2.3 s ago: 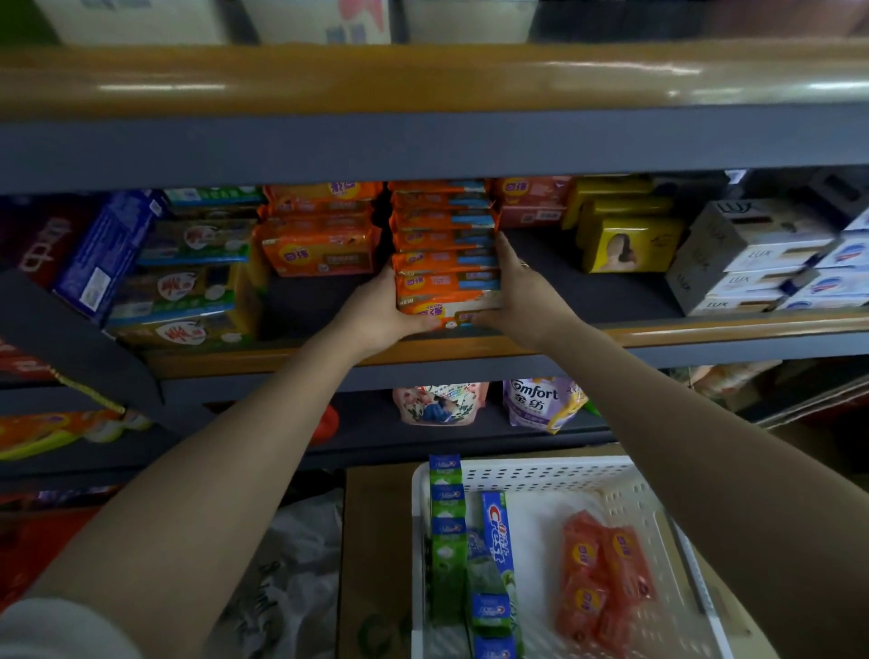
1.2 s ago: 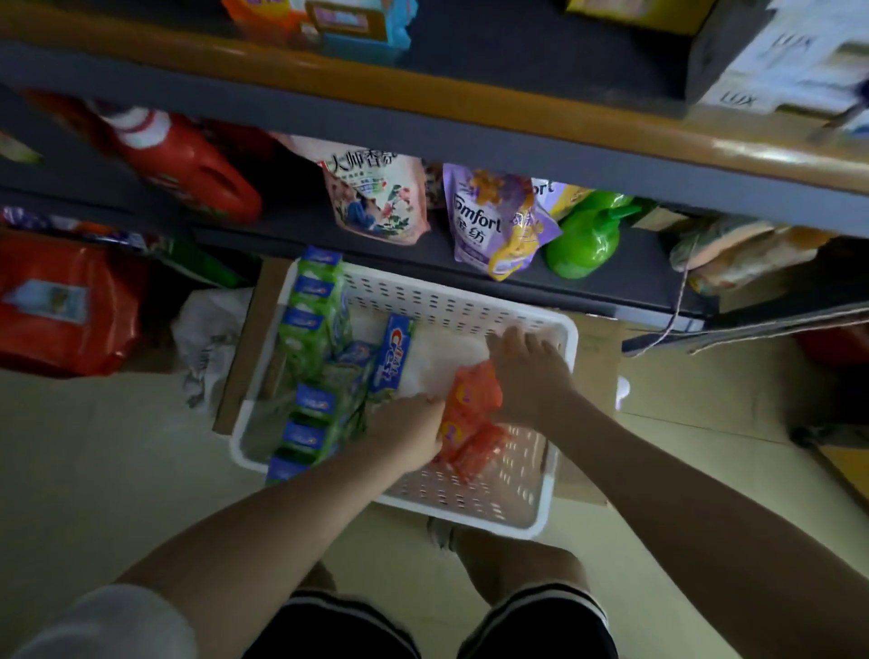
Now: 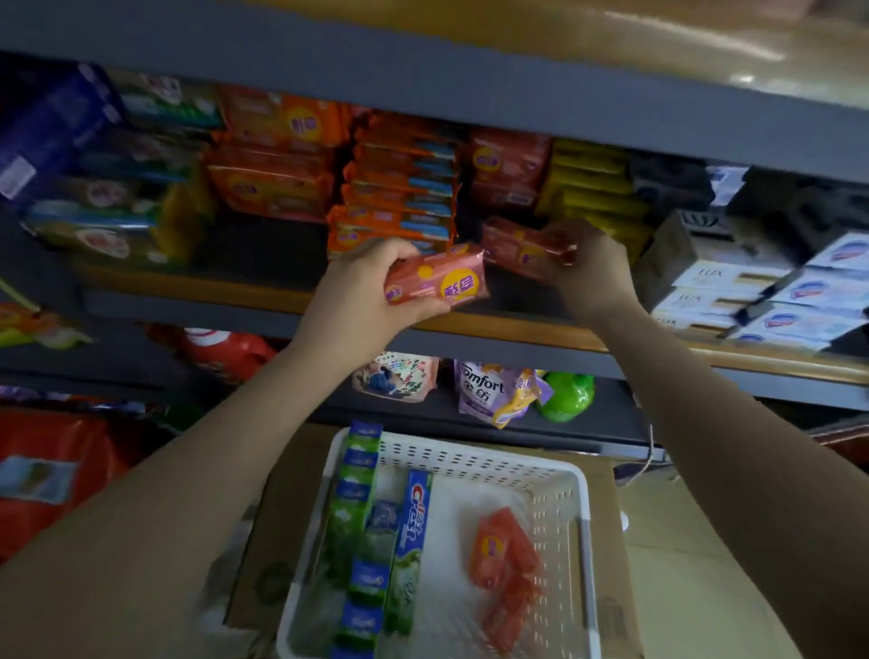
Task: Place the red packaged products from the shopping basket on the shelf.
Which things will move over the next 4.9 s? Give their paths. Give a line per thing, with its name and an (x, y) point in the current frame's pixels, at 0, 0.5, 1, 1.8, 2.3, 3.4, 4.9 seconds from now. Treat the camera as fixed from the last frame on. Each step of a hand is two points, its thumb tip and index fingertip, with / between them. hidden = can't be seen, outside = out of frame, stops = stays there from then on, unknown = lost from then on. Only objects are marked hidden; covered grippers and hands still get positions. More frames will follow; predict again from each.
red soap packet: (521, 249) (495, 202) (493, 206) hidden hidden hidden (500, 194)
red soap packet: (437, 279) (404, 258) (401, 283) (519, 219) (484, 215) hidden (498, 208)
red soap packet: (516, 539) (516, 539) (516, 539) (516, 539) (516, 539) (503, 524) (498, 247)
red soap packet: (489, 556) (489, 556) (489, 556) (489, 556) (489, 556) (488, 552) (508, 273)
red soap packet: (508, 620) (508, 620) (508, 620) (508, 620) (508, 620) hidden (437, 280)
left hand: (448, 306)/(419, 254) (418, 281)/(393, 228) (406, 299)/(383, 258) (437, 275)/(442, 222) (399, 278)/(411, 226) (457, 570)/(452, 556) (437, 310)/(443, 245)
right hand: (529, 259)/(540, 231) (494, 213)/(517, 181) (503, 211)/(490, 181) (548, 235)/(544, 191) (514, 228)/(506, 182) (506, 519)/(506, 508) (510, 291)/(533, 255)

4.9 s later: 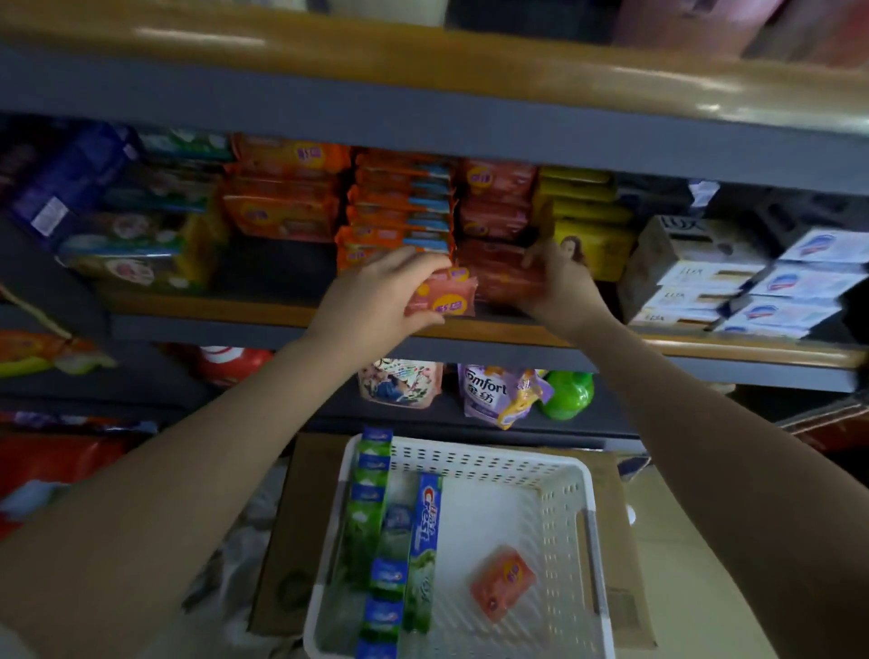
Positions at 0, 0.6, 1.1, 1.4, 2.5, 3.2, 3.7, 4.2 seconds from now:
red soap packet: (494, 258) (491, 256) (496, 243) (495, 235) (507, 221) stops
red soap packet: (505, 281) (503, 285) (503, 285) (500, 267) (501, 248) stops
red soap packet: (441, 292) (441, 289) (441, 291) (441, 293) (490, 288) (511, 287) stops
red soap packet: (502, 583) (502, 583) (502, 583) (502, 583) (502, 583) (498, 586) (515, 479) (582, 303)
left hand: (441, 319)/(444, 259) (439, 305)/(446, 253) (435, 308)/(444, 257) (435, 313)/(440, 259) (449, 342)/(457, 333) (464, 475)/(464, 462) (430, 426)/(429, 409) (496, 298)/(499, 259)
right hand: (508, 298)/(528, 263) (512, 257)/(499, 243) (510, 257)/(505, 229) (533, 222)/(525, 207) (508, 284)/(495, 256) (516, 582)/(497, 556) (524, 505)/(528, 459) (581, 321)/(584, 285)

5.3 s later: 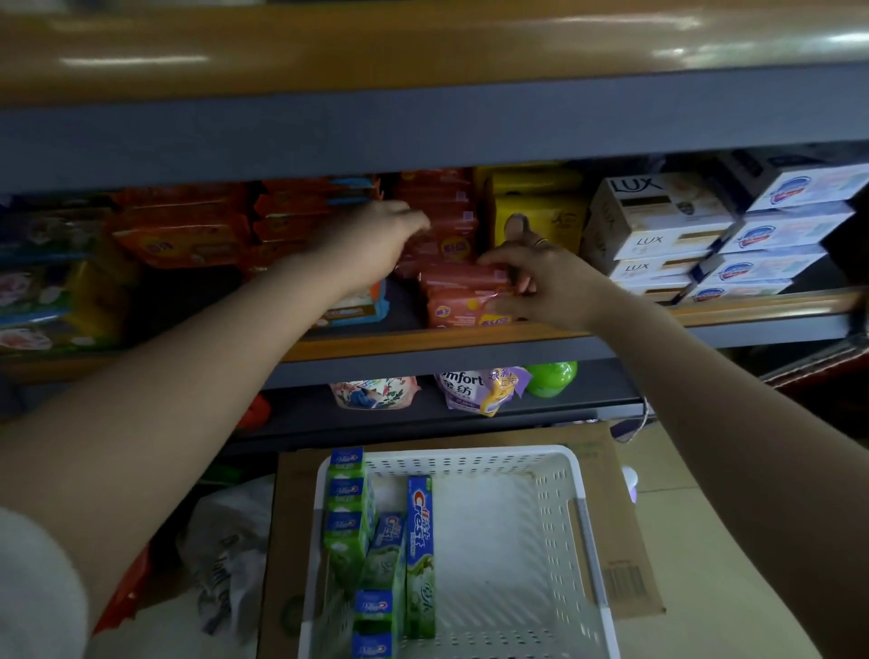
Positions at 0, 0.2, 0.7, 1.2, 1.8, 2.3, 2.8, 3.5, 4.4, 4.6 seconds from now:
red soap packet: (443, 246) (448, 246) (443, 247) (461, 227) (446, 244) (435, 242) (436, 236) hidden (434, 243) (434, 243)
red soap packet: (462, 277) (462, 277) (462, 277) (462, 277) (462, 277) (451, 281) (426, 264) (425, 254) (441, 271) (441, 271)
red soap packet: (468, 308) (471, 308) (490, 303) (537, 260) (512, 297) (477, 307) (431, 298) (432, 292) (446, 293) (434, 297)
left hand: (400, 231)/(422, 222) (412, 252)/(413, 227) (422, 262)/(415, 217) (465, 224)/(482, 196) (429, 243)/(432, 223) (405, 239)/(403, 222) (423, 232)/(417, 222) (427, 293)/(432, 216) (395, 300)/(388, 216) (366, 292)/(353, 241)
right hand: (485, 310)/(475, 261) (505, 313)/(488, 260) (523, 290)/(527, 280) (529, 269)/(522, 222) (514, 302)/(501, 267) (465, 315)/(461, 260) (428, 301)/(462, 228) (449, 307)/(440, 225) (453, 309)/(447, 235) (450, 297)/(430, 244)

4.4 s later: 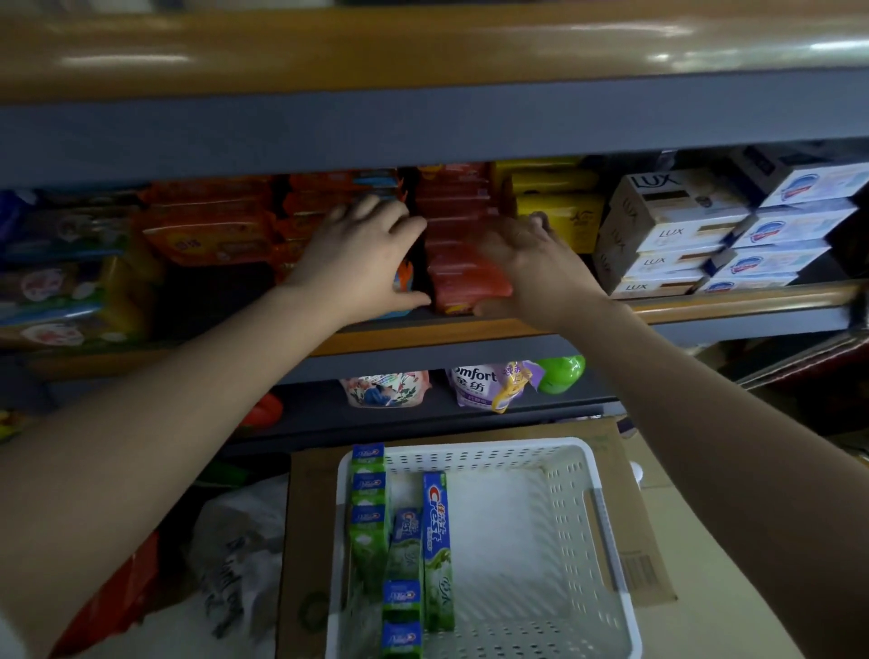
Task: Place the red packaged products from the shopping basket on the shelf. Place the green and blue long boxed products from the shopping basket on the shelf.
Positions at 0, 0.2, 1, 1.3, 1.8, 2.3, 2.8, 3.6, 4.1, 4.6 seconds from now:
green and blue toothpaste box: (368, 548) (368, 548) (368, 548) (369, 552) (370, 568) outside outside outside outside outside
green and blue toothpaste box: (403, 561) (403, 561) (403, 561) (402, 582) (495, 594) (512, 605) outside outside outside outside
left hand: (422, 295)/(415, 214) (394, 287)/(380, 238) (368, 515)/(347, 495) (374, 525)/(348, 506) (387, 532)/(352, 504) outside outside outside outside outside
right hand: (476, 304)/(470, 232) (472, 293)/(453, 241) (467, 450)/(453, 446) (384, 594)/(373, 576) (513, 600)/(510, 605) outside outside outside outside outside

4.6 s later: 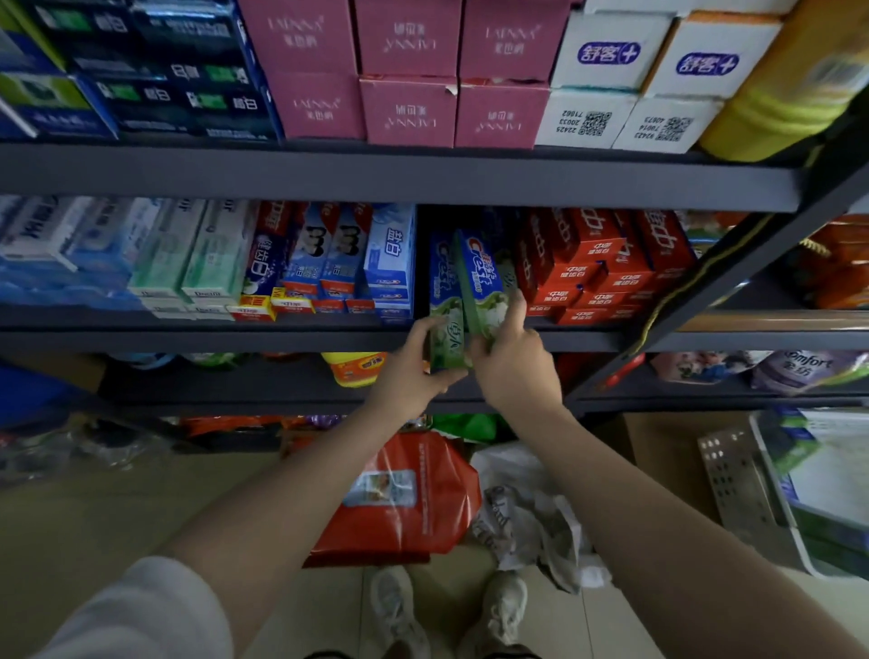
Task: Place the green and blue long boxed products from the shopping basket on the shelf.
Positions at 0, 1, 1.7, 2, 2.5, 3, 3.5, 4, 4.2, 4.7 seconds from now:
green and blue toothpaste box: (447, 306) (436, 272) stops
green and blue toothpaste box: (481, 288) (469, 274) (465, 267) stops
green and blue toothpaste box: (763, 449) (763, 449) (763, 449) (763, 449) (763, 449) (781, 473) (802, 491) outside (788, 578) (537, 487)
green and blue toothpaste box: (842, 534) (842, 534) (842, 534) (842, 531) (844, 524) outside outside outside (845, 501) (593, 377)
left hand: (465, 369)/(446, 322) (409, 357)/(418, 321) (482, 392)/(483, 380) (651, 451)/(647, 438) (830, 465)/(813, 447) (801, 463)/(802, 449) (795, 478)/(793, 467) (861, 529)/(842, 503) (720, 563)/(730, 584) (483, 510)/(469, 487)
right hand: (477, 331)/(510, 288) (507, 363)/(486, 326) (577, 428)/(576, 417) (827, 493)/(826, 504) (844, 525)/(838, 508) outside outside outside (826, 512)/(859, 525) (587, 432)/(603, 396)

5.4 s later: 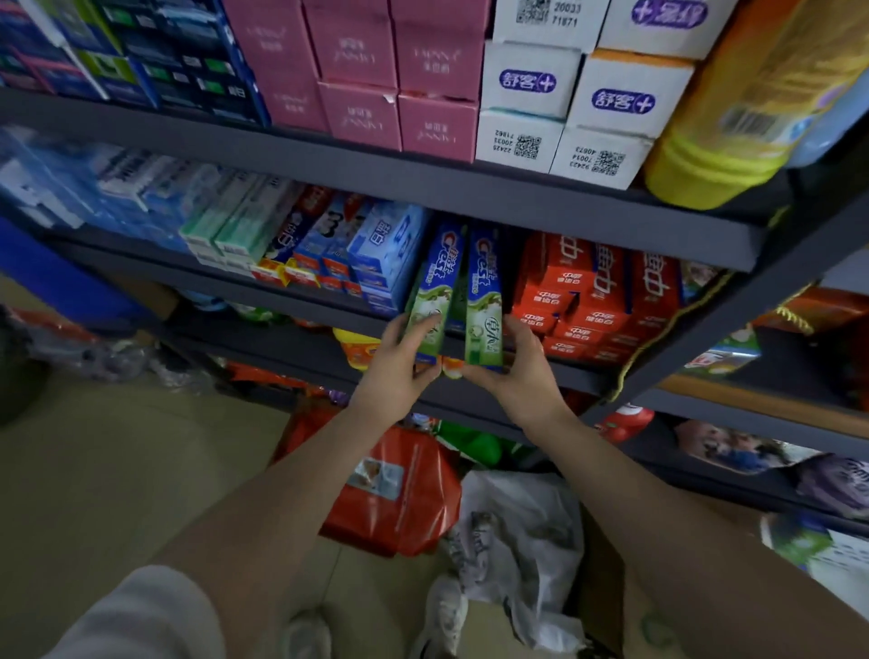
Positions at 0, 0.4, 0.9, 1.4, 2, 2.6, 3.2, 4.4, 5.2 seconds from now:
green and blue toothpaste box: (434, 292) (419, 269) (410, 259) (433, 274) (433, 274) (433, 274) (433, 274) (433, 274) hidden
green and blue toothpaste box: (483, 299) (455, 275) stops
green and blue toothpaste box: (798, 545) (798, 545) (798, 545) (798, 545) (798, 545) (812, 587) (846, 636) (376, 424) (423, 267)
green and blue toothpaste box: (838, 639) (838, 639) (838, 639) (838, 639) (838, 639) (813, 628) outside (522, 392) (490, 283)
left hand: (439, 366)/(438, 314) (416, 325)/(394, 342) (410, 316)/(395, 323) (586, 530)/(584, 515) outside (836, 589)/(810, 574) outside/(812, 638) (359, 485)/(292, 468) (421, 311)/(381, 290)
right hand: (454, 365)/(494, 314) (450, 325)/(472, 283) (459, 317)/(484, 281) (783, 644)/(777, 645) outside (791, 644)/(805, 656) outside (502, 403)/(523, 417) (468, 298)/(511, 326)

